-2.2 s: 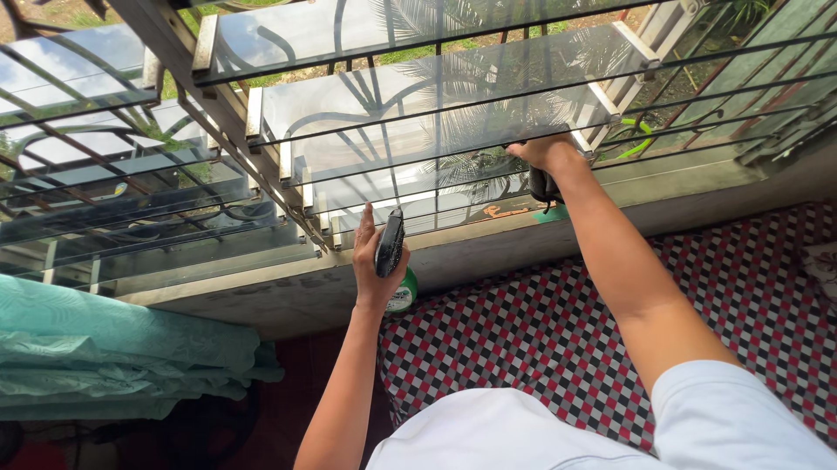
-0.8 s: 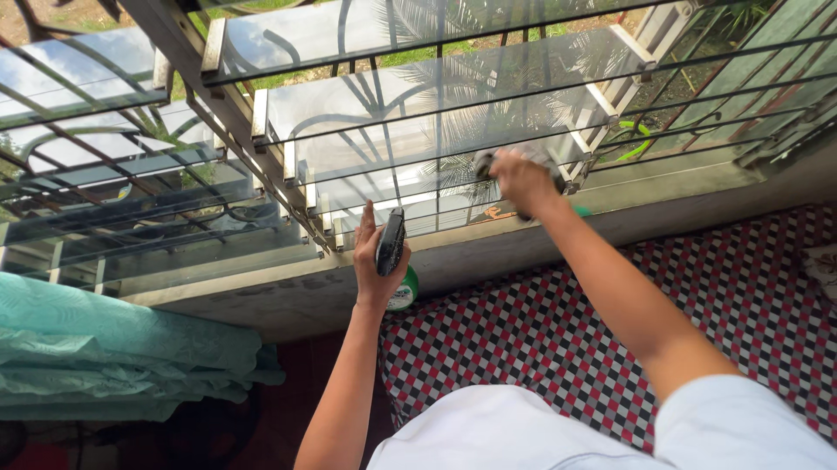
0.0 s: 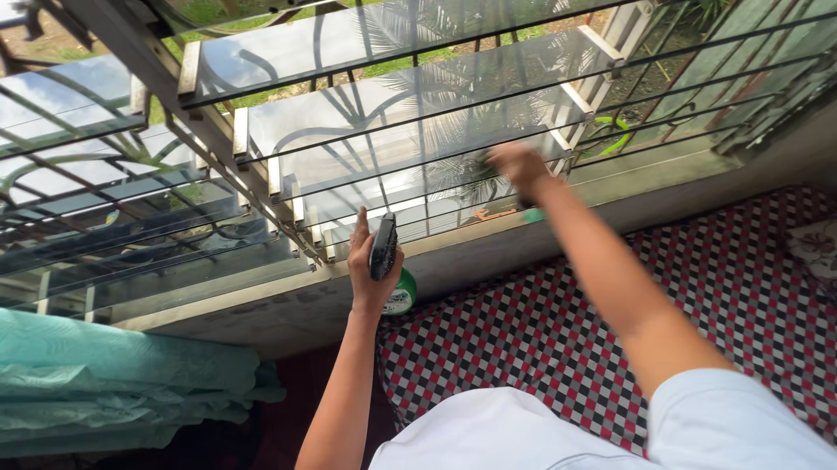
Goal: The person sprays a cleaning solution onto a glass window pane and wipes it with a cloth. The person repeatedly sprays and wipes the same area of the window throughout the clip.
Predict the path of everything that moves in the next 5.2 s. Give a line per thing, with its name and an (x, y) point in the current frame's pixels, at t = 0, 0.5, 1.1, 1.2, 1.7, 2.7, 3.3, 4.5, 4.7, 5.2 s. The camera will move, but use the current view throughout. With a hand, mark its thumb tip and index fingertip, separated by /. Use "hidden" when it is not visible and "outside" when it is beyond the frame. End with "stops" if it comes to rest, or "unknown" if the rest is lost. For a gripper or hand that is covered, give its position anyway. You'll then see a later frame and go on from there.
green spray bottle with black trigger: (391, 269) (393, 264) (388, 268) (388, 268) (361, 290) (333, 300) (338, 295) (349, 282) (365, 275) (379, 270)
gray and yellow cloth: (518, 175) (422, 188) (445, 181) (418, 189) (463, 183) (332, 218) (388, 208) (509, 172) (572, 158) (504, 177)
left hand: (396, 245)/(391, 234) (399, 243)/(393, 232) (394, 246)/(387, 232) (393, 247)/(386, 233) (362, 266)/(354, 256) (332, 275)/(323, 262) (340, 271)/(328, 253) (353, 258)/(345, 245) (368, 254)/(362, 241) (382, 247)/(377, 233)
right hand: (501, 162)/(490, 156) (420, 187)/(411, 184) (425, 172)/(421, 173) (421, 187)/(411, 186) (435, 178)/(427, 172) (323, 224)/(313, 224) (377, 205)/(365, 211) (486, 157)/(477, 155) (526, 143)/(523, 141) (490, 168)/(483, 168)

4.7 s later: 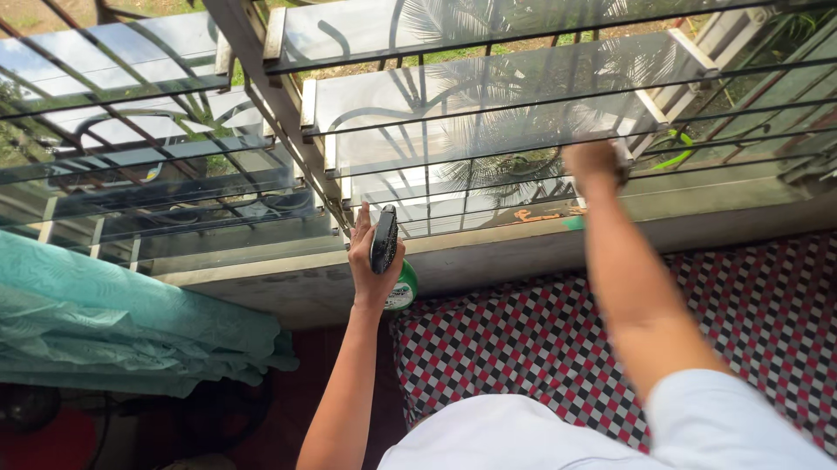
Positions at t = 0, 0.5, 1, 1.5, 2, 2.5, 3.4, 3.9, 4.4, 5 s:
green spray bottle with black trigger: (391, 262) (406, 258) (407, 256) (400, 263) (395, 263) (355, 282) (338, 294) (341, 291) (343, 291) (369, 276)
gray and yellow cloth: (604, 164) (533, 178) (589, 172) (528, 171) (584, 172) (407, 188) (389, 194) (387, 206) (376, 208) (425, 194)
left hand: (397, 241)/(391, 228) (411, 236)/(406, 222) (413, 234)/(410, 224) (404, 237)/(400, 235) (399, 239)/(397, 234) (359, 257)/(353, 247) (340, 269)/(332, 259) (342, 267)/(335, 257) (347, 267)/(338, 253) (371, 254)/(365, 246)
right hand: (558, 146)/(555, 144) (519, 168)/(513, 168) (562, 167)/(566, 167) (490, 154)/(493, 147) (555, 149)/(549, 144) (376, 177)/(379, 181) (350, 171)/(347, 166) (359, 188)/(358, 186) (362, 214)/(352, 213) (428, 194)/(405, 186)

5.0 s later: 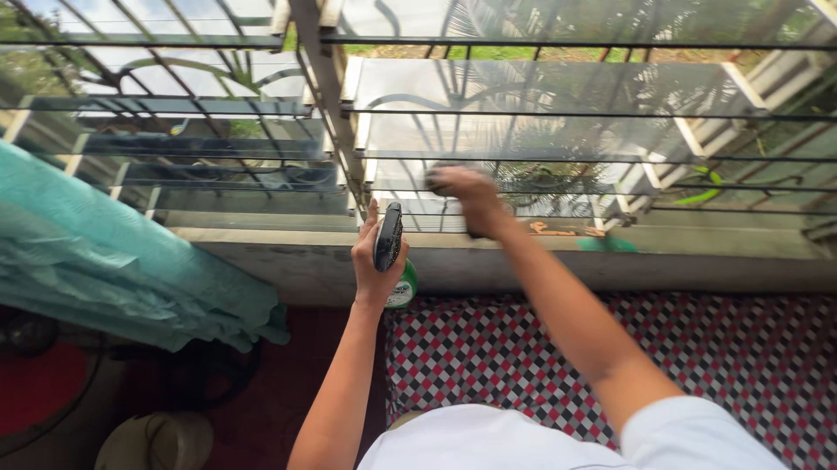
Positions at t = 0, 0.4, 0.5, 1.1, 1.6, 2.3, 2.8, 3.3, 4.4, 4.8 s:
green spray bottle with black trigger: (394, 260) (392, 262) (392, 262) (395, 259) (375, 264) (368, 264) (365, 265) (401, 257) (450, 257) (466, 252)
gray and yellow cloth: (460, 191) (569, 183) (500, 179) (609, 193) (417, 190) (409, 192) (421, 195) (535, 187) (642, 204) (495, 192)
left hand: (399, 239)/(395, 231) (399, 240)/(395, 229) (399, 240)/(394, 226) (402, 236)/(399, 229) (382, 240)/(377, 226) (375, 242)/(370, 232) (372, 241)/(368, 230) (410, 234)/(408, 227) (461, 233)/(458, 224) (479, 230)/(475, 218)
right hand: (464, 191)/(442, 179) (537, 162)/(531, 157) (465, 166)/(457, 161) (591, 170)/(588, 170) (385, 163)/(386, 161) (384, 168)/(380, 164) (398, 170)/(393, 168) (512, 178)/(497, 171) (623, 175)/(620, 171) (498, 191)/(484, 185)

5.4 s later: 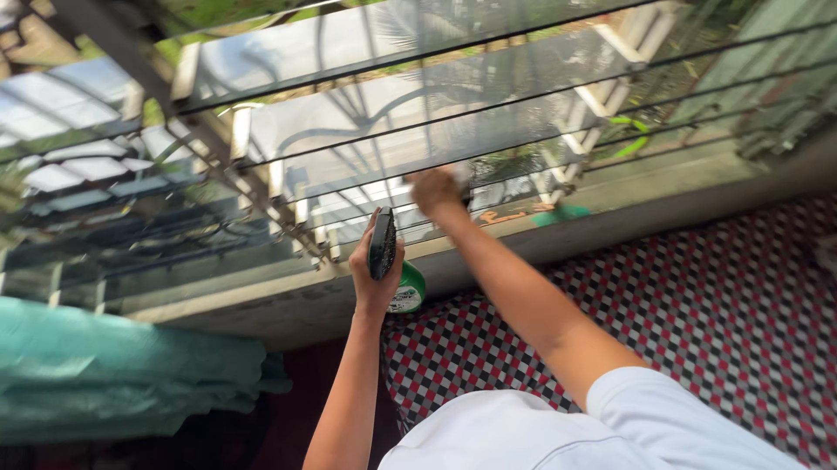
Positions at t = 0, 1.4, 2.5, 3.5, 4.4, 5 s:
green spray bottle with black trigger: (392, 266) (321, 302) (331, 294) (332, 288) (314, 301) (312, 304)
gray and yellow cloth: (449, 185) (338, 206) (425, 184) (343, 209) (356, 209) (355, 196)
left hand: (398, 240)/(388, 225) (318, 272)/(307, 262) (331, 266)/(324, 256) (332, 259)/(324, 249) (311, 270)/(300, 259) (311, 273)/(297, 260)
right hand: (416, 179)/(418, 179) (325, 208)/(301, 211) (405, 186)/(397, 190) (336, 211)/(328, 216) (343, 212)/(332, 214) (343, 201)/(328, 200)

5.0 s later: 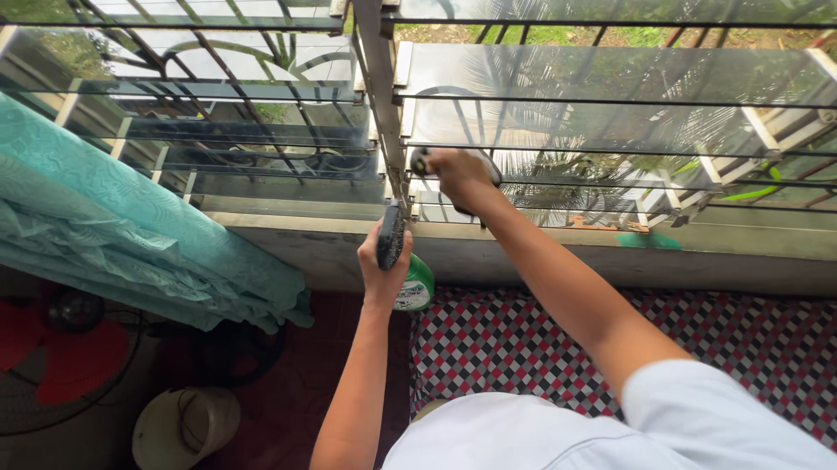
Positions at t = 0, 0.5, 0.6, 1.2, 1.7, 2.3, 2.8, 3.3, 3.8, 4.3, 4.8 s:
green spray bottle with black trigger: (400, 261) (406, 250) (406, 250) (420, 245) (427, 250) (434, 246) (444, 249) (456, 250) (470, 243) (485, 240) (611, 238)
gray and yellow cloth: (458, 172) (446, 165) (438, 171) (469, 173) (634, 176) (563, 179) (480, 171) (668, 192) (541, 179) (598, 178) (691, 207)
left hand: (408, 232)/(397, 216) (414, 223)/(406, 208) (415, 221)/(407, 207) (430, 217)/(422, 204) (437, 223)/(432, 209) (446, 221)/(440, 210) (455, 221)/(451, 210) (468, 222)/(464, 213) (486, 215)/(480, 209) (507, 213)/(502, 194) (658, 197)/(642, 193)
right hand: (445, 174)/(430, 168) (420, 152)/(415, 142) (425, 169)/(418, 164) (458, 155)/(455, 151) (600, 154)/(601, 155) (551, 163)/(547, 165) (473, 172)/(462, 168) (660, 166)/(658, 167) (537, 173)/(525, 165) (571, 148)/(575, 141) (691, 207)/(689, 196)

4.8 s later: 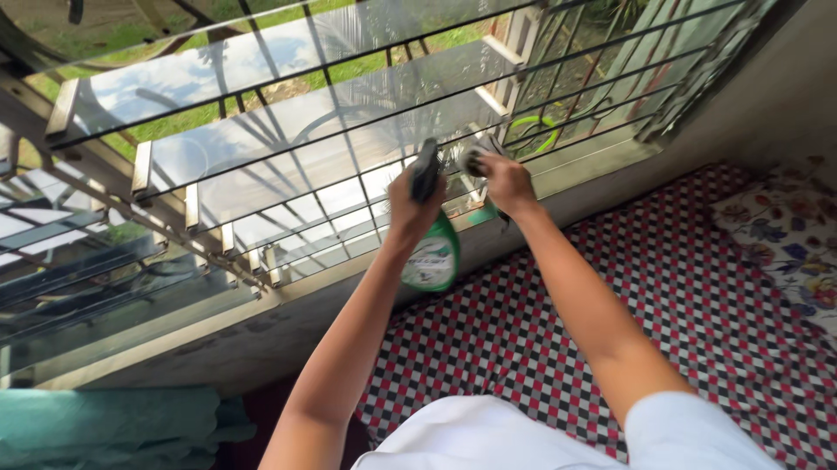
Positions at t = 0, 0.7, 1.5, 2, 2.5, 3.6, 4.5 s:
green spray bottle with black trigger: (428, 228) (446, 228) (258, 310) (238, 296) (285, 272) (293, 271) (290, 263)
gray and yellow cloth: (487, 167) (557, 172) (472, 122) (284, 174) (404, 137) (477, 113) (463, 126)
left hand: (443, 178)/(432, 178) (448, 160)/(442, 166) (223, 245)/(226, 248) (224, 243)/(218, 243) (285, 223)/(265, 196) (293, 221)/(280, 206) (288, 219)/(280, 209)
right hand: (486, 168)/(481, 158) (576, 155)/(567, 148) (426, 95)/(432, 96) (273, 176)/(258, 174) (373, 131)/(376, 128) (448, 93)/(452, 89) (438, 114)/(439, 116)

